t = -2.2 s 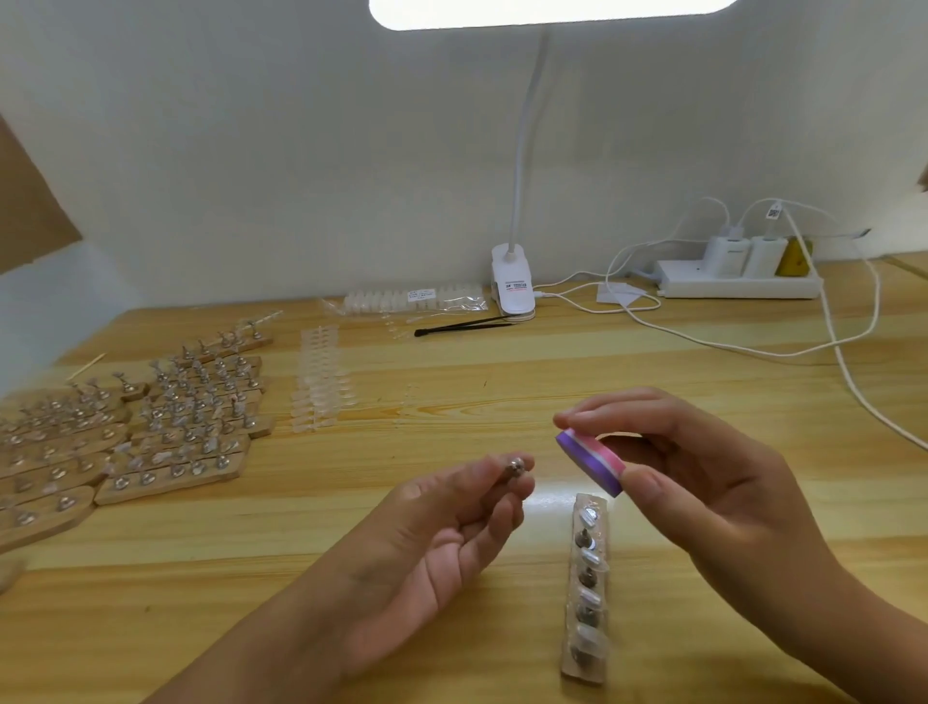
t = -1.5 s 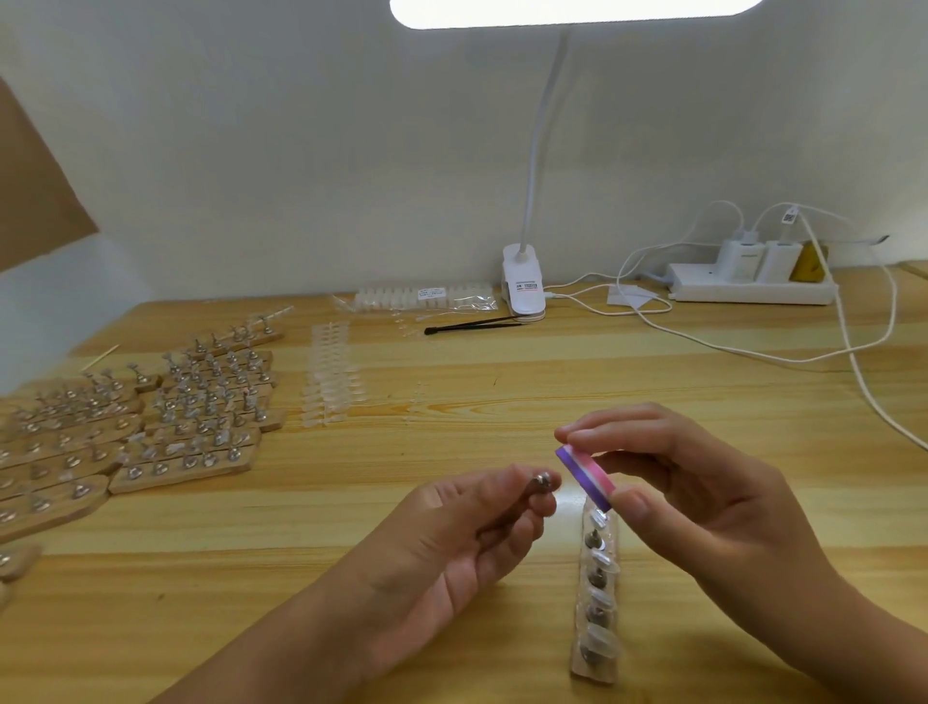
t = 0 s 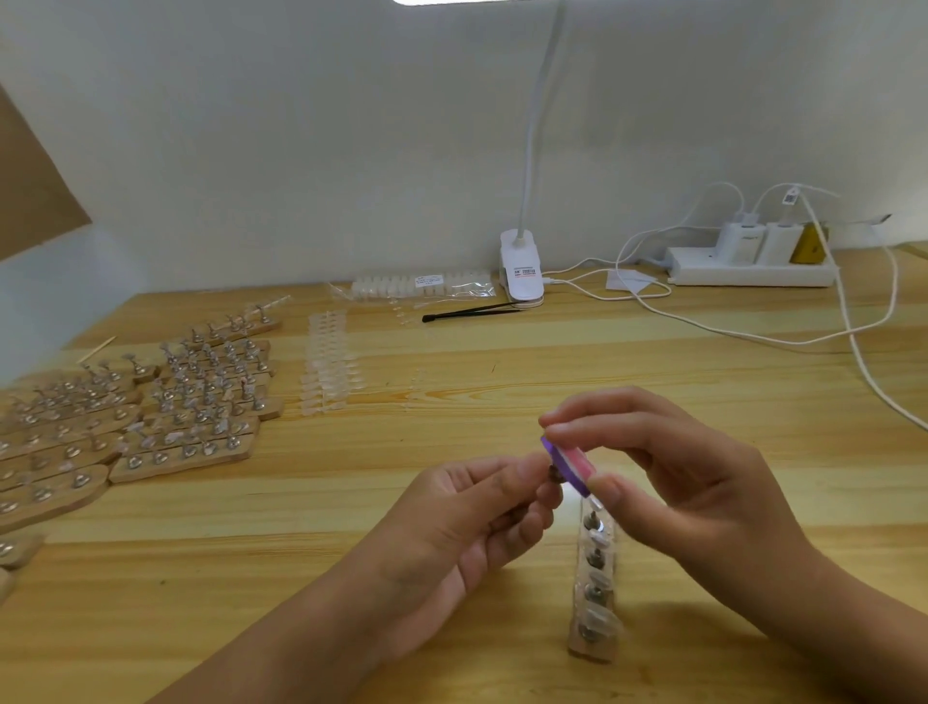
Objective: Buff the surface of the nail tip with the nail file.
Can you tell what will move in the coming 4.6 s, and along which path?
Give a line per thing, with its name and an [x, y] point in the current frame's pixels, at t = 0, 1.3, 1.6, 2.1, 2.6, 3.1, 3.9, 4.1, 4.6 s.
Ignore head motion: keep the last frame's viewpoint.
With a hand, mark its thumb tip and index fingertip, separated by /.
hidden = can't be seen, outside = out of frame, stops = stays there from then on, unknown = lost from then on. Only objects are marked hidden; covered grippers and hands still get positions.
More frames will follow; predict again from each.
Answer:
pink and purple nail buffer: [570, 464] [570, 477] [563, 471] [570, 464] [582, 403] [574, 437] [571, 468] [578, 465] [559, 462]
clear nail tip on metal stand: [555, 472] [584, 505] [592, 503] [577, 488] [547, 451] [560, 467] [552, 471] [552, 466] [541, 463]
left hand: [560, 468]/[575, 477] [582, 506]/[592, 508] [594, 506]/[606, 508] [579, 491]/[587, 501] [543, 456]/[564, 470] [566, 471]/[575, 479] [566, 475]/[568, 480] [564, 466]/[566, 477] [551, 454]/[550, 482]
right hand: [586, 472]/[551, 432] [587, 471]/[539, 446] [592, 470]/[541, 448] [591, 465]/[548, 432] [586, 441]/[578, 393] [592, 451]/[560, 411] [585, 470]/[556, 424] [589, 471]/[562, 423] [570, 491]/[568, 441]

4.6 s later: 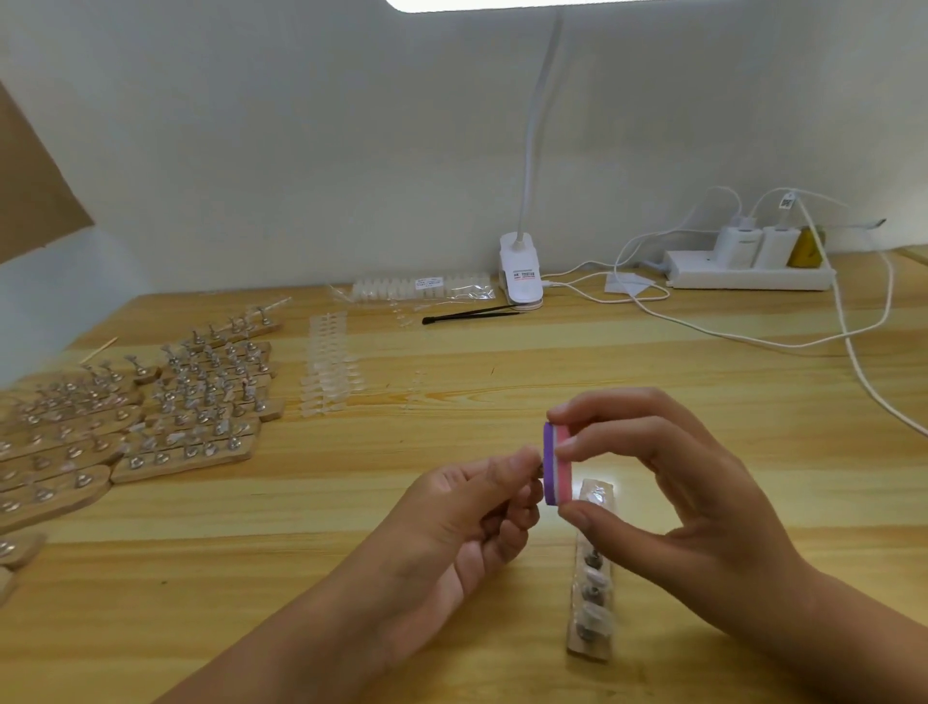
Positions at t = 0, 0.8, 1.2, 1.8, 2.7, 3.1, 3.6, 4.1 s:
pink and purple nail buffer: [557, 463] [558, 461] [673, 424] [695, 421] stops
clear nail tip on metal stand: [539, 464] [539, 470] [532, 466] [569, 490] [601, 489] stops
clear nail tip on metal stand: [594, 514] [594, 514] [594, 514] [594, 514] [594, 514] [595, 510] [605, 466] [586, 501]
left hand: [549, 456]/[548, 483] [547, 466]/[554, 486] [532, 427]/[559, 472] [571, 457]/[585, 511] [517, 447]/[559, 482] [562, 489]/[573, 539] [559, 485]/[566, 478] [587, 495]/[588, 501]
right hand: [568, 493]/[565, 443] [563, 491]/[567, 444] [641, 436]/[626, 418] [558, 495]/[559, 488] [612, 516]/[571, 462] [590, 535]/[574, 503] [590, 479]/[586, 464] [568, 506]/[566, 498]

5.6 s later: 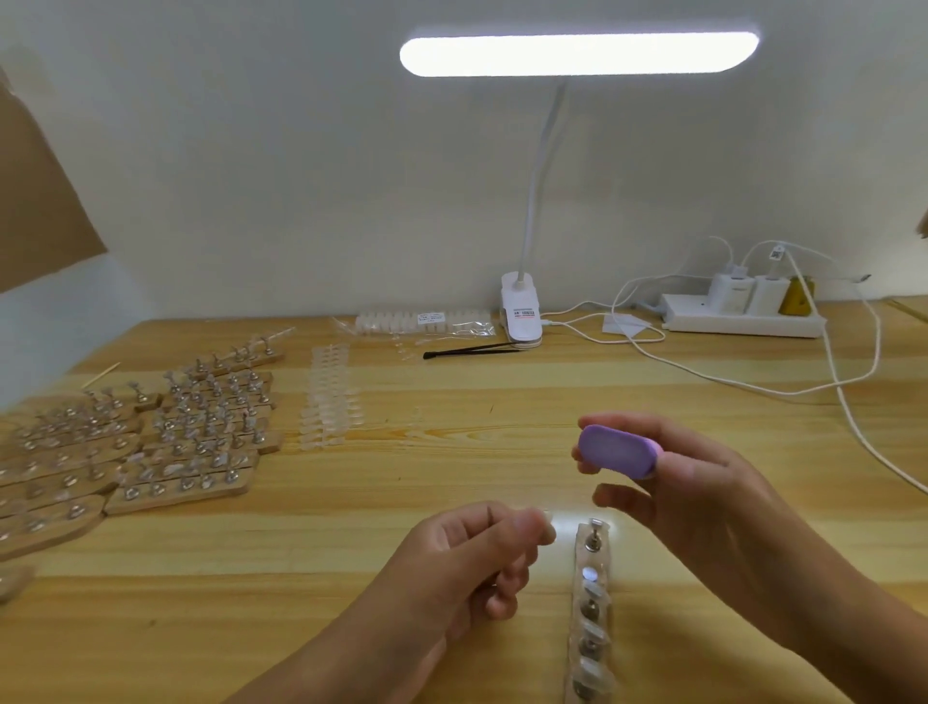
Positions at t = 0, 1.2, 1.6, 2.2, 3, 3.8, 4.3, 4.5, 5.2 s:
pink and purple nail buffer: [619, 451] [580, 556] [562, 475] [580, 490] [554, 519] [578, 539] [559, 525] [556, 520] [535, 510]
clear nail tip on metal stand: [547, 520] hidden [575, 567] [560, 556] [531, 528] [568, 559] [570, 559] [579, 563] [510, 505]
left hand: [566, 546]/[550, 550] [576, 564]/[573, 584] [579, 549]/[588, 573] [563, 542]/[571, 570] [549, 533]/[545, 545] [583, 570]/[584, 572] [579, 559]/[576, 564] [587, 564]/[585, 568] [521, 493]/[521, 514]
right hand: [655, 485]/[580, 433] [575, 565]/[549, 477] [582, 506]/[554, 444] [578, 517]/[559, 450] [554, 556]/[539, 467] [593, 532]/[532, 489] [582, 527]/[520, 488] [575, 521]/[515, 486] [541, 538]/[520, 468]

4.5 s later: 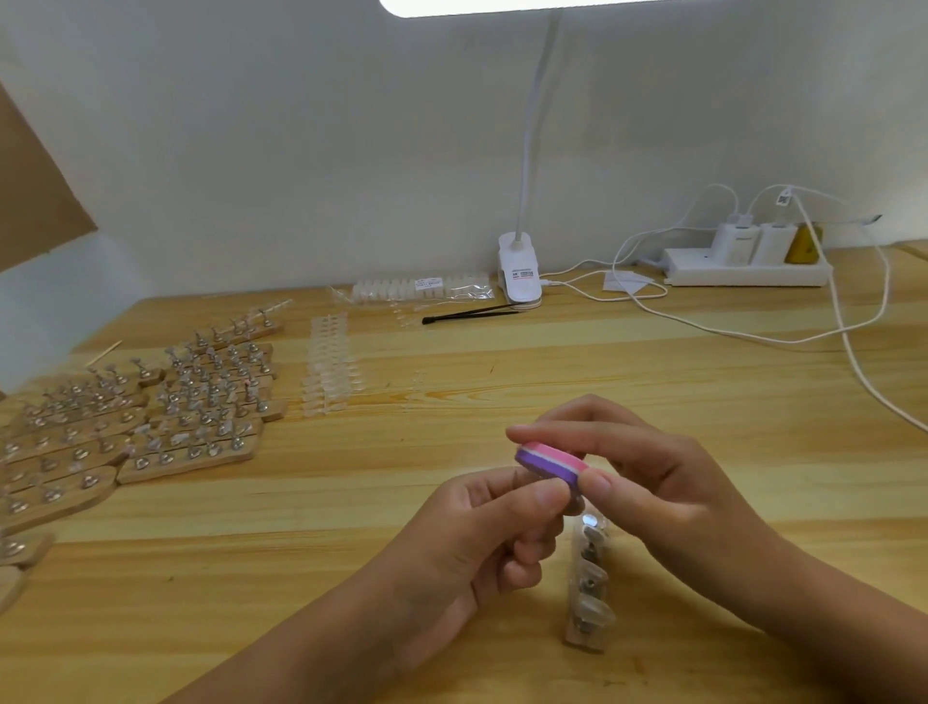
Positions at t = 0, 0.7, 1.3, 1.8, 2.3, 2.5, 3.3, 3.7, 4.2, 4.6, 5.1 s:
pink and purple nail buffer: [552, 464] [532, 457] [538, 455] [535, 457] [533, 453] [538, 443] [544, 433] [543, 463] [543, 467] [548, 432] [580, 404]
clear nail tip on metal stand: [574, 502] [507, 453] [520, 465] [513, 457] [505, 451] [528, 465] [539, 474] [521, 463] [519, 462] [545, 471] [519, 445]
left hand: [580, 501]/[581, 509] [517, 440]/[519, 462] [532, 451]/[542, 467] [520, 438]/[527, 464] [518, 432]/[520, 455] [531, 447]/[544, 473] [542, 453]/[551, 480] [530, 447]/[539, 468] [527, 445]/[539, 465] [545, 457]/[554, 480] [517, 435]/[534, 458]
right hand: [571, 465]/[511, 435] [538, 483]/[517, 418] [549, 476]/[520, 406] [543, 476]/[517, 409] [544, 477]/[512, 408] [551, 470]/[521, 394] [560, 466]/[527, 402] [553, 479]/[523, 410] [552, 483]/[521, 410] [557, 460]/[530, 395] [586, 439]/[576, 363]

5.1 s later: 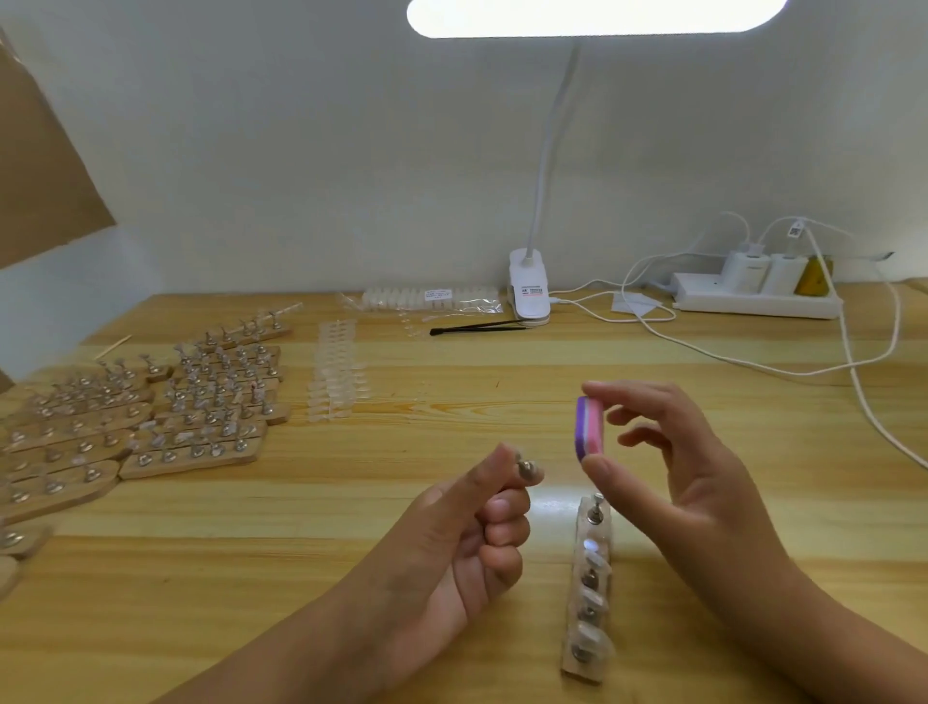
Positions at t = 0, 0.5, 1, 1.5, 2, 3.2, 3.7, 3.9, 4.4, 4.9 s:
pink and purple nail buffer: [589, 428] [548, 534] [567, 536] [560, 492] [555, 509] [541, 520] [539, 498] [531, 517] [542, 468] [545, 463]
clear nail tip on metal stand: [526, 467] [521, 468] [533, 478] [532, 484] [539, 490] [527, 488] [528, 474] stops
left hand: [526, 458]/[540, 481] [528, 470]/[559, 481] [538, 481]/[541, 504] [542, 479]/[540, 506] [549, 498]/[533, 529] [539, 491]/[546, 512] [538, 477]/[538, 499] [537, 475]/[542, 503] [531, 471]/[541, 500] [531, 472]/[533, 501]
right hand: [593, 464]/[586, 387] [547, 561]/[529, 481] [566, 553]/[532, 486] [556, 535]/[563, 440] [543, 560]/[573, 468] [542, 559]/[555, 466] [542, 547]/[558, 455] [535, 555]/[551, 467] [549, 526]/[547, 445] [542, 528]/[557, 441]

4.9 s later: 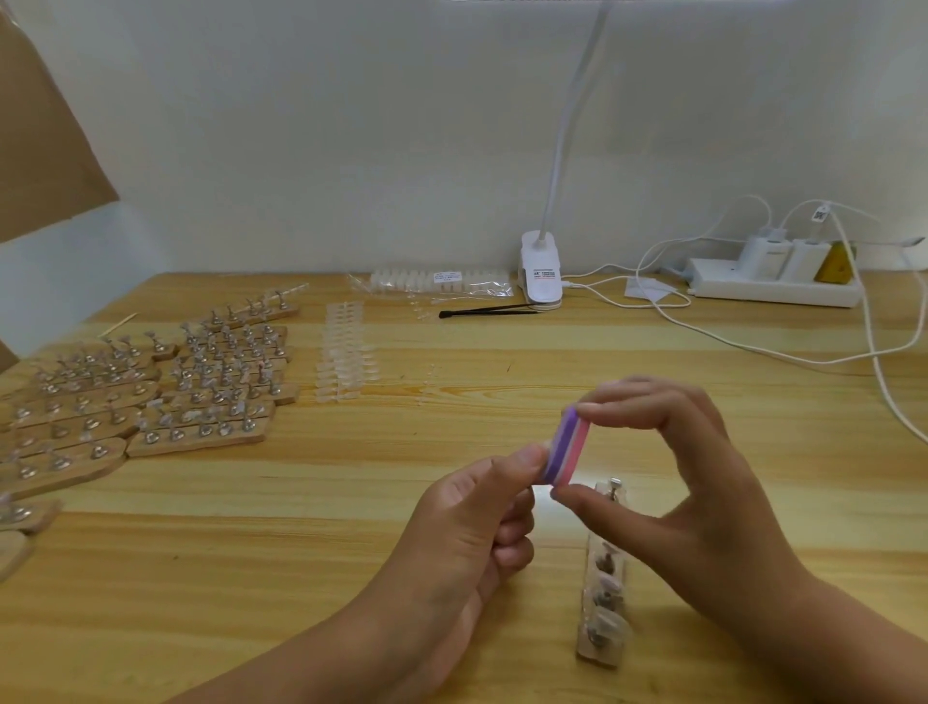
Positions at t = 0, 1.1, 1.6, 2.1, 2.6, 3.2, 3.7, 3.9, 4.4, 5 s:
pink and purple nail buffer: [567, 446] [560, 535] [556, 513] [594, 495] [586, 524] [599, 501] [602, 505] [603, 498] [624, 413] [704, 417]
clear nail tip on metal stand: [547, 457] [552, 464] [556, 452] [581, 518] [614, 586] [571, 501] [574, 504] [585, 510] [593, 523] [575, 487]
left hand: [553, 454]/[553, 484] [554, 447]/[566, 486] [553, 449]/[574, 465] [578, 517]/[575, 529] [614, 574]/[624, 572] [578, 504]/[572, 518] [578, 509]/[568, 523] [591, 510]/[584, 525] [605, 535]/[588, 532] [578, 486]/[565, 496]
right hand: [563, 511]/[580, 423] [563, 572]/[549, 491] [553, 533]/[550, 462] [621, 528]/[576, 440] [608, 541]/[552, 468] [622, 512]/[566, 445] [620, 514]/[564, 448] [619, 513]/[567, 446] [632, 438]/[608, 398] [570, 518]/[562, 475]

